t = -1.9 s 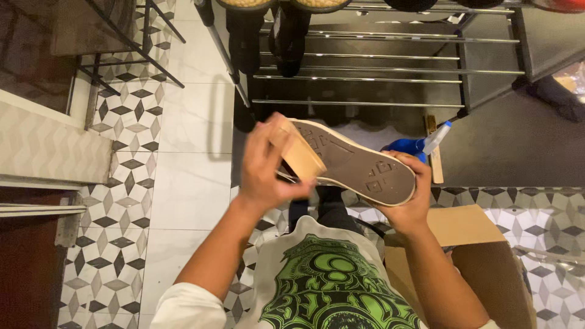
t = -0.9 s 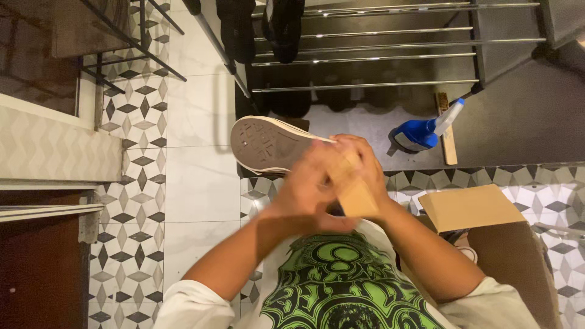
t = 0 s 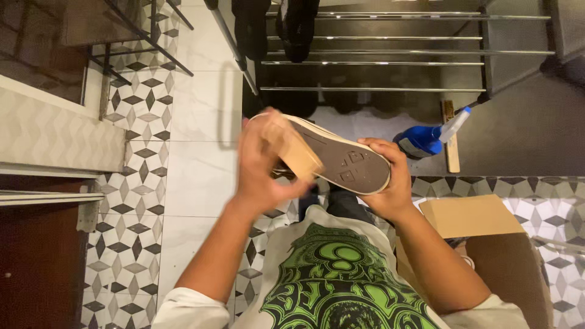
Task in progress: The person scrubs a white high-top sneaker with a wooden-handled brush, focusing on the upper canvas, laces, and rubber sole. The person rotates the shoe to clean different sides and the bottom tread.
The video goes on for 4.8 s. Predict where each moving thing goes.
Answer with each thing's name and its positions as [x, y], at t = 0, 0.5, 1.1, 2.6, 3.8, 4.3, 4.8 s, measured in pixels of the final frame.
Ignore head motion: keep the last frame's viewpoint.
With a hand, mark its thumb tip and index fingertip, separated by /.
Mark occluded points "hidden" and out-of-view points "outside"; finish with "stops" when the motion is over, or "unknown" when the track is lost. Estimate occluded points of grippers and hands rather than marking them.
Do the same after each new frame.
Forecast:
white high-top sneaker: [322, 155] [325, 147] [335, 147] [322, 149] [348, 143] [332, 151] [306, 153]
wooden scrub brush: [292, 149] [305, 164] [275, 140] [334, 169] [247, 122] [303, 149] [362, 187]
left hand: [311, 178]/[291, 131] [311, 199]/[312, 154] [290, 166]/[259, 112] [339, 205]/[341, 162] [270, 144]/[247, 117] [330, 180]/[301, 138] [361, 220]/[360, 178]
right hand: [345, 185]/[374, 148] [350, 183]/[385, 143] [361, 182]/[396, 144] [344, 185]/[376, 147] [375, 183]/[415, 139] [360, 187]/[395, 144] [347, 173]/[360, 143]

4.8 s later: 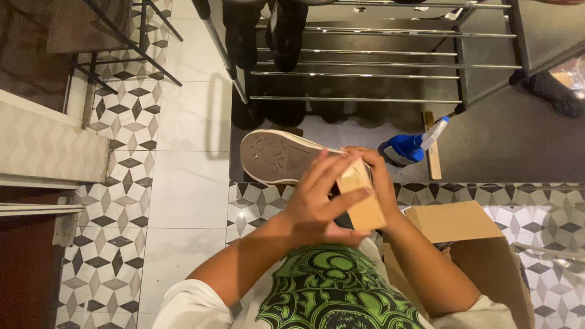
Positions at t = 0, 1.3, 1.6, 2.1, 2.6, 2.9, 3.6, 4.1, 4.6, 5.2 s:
white high-top sneaker: [303, 162] [344, 149] [327, 161] [311, 161] [306, 158] [319, 150] [314, 150] [322, 150] [341, 150] [314, 159]
wooden scrub brush: [359, 195] [256, 130] [290, 150] [228, 130] [218, 140] [278, 150] [266, 144] [247, 139] [287, 154] [230, 139]
left hand: [359, 226]/[357, 186] [276, 145]/[250, 119] [308, 174]/[288, 143] [218, 135]/[219, 121] [213, 149]/[205, 134] [298, 166]/[262, 135] [308, 164]/[273, 142] [275, 150]/[240, 132] [297, 174]/[275, 147] [202, 152]/[225, 124]
right hand: [344, 181]/[356, 151] [367, 190]/[405, 149] [345, 195]/[377, 159] [352, 187]/[364, 163] [343, 186]/[356, 156] [355, 181]/[354, 160] [346, 186]/[348, 168] [368, 187]/[368, 171] [379, 181]/[397, 170] [359, 182]/[372, 159]

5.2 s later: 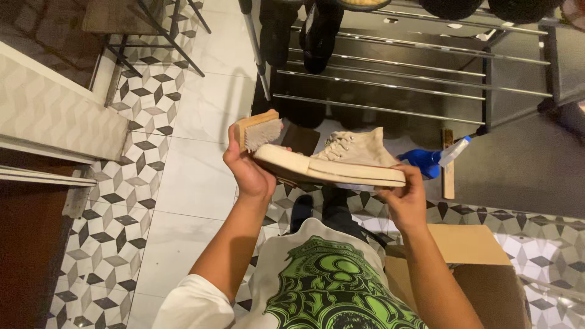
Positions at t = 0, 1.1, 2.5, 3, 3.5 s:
white high-top sneaker: [334, 162] [404, 146] [372, 176] [365, 165] [364, 151]
wooden scrub brush: [259, 131] [339, 181] [341, 176] [328, 162] [279, 131]
left hand: [231, 140]/[255, 116] [343, 210]/[340, 174] [341, 206]/[336, 165] [335, 188]/[320, 153] [270, 140]/[266, 124]
right hand: [377, 190]/[394, 169] [361, 196]/[364, 191] [366, 198]/[386, 164] [378, 197]/[409, 172] [392, 197]/[418, 167]

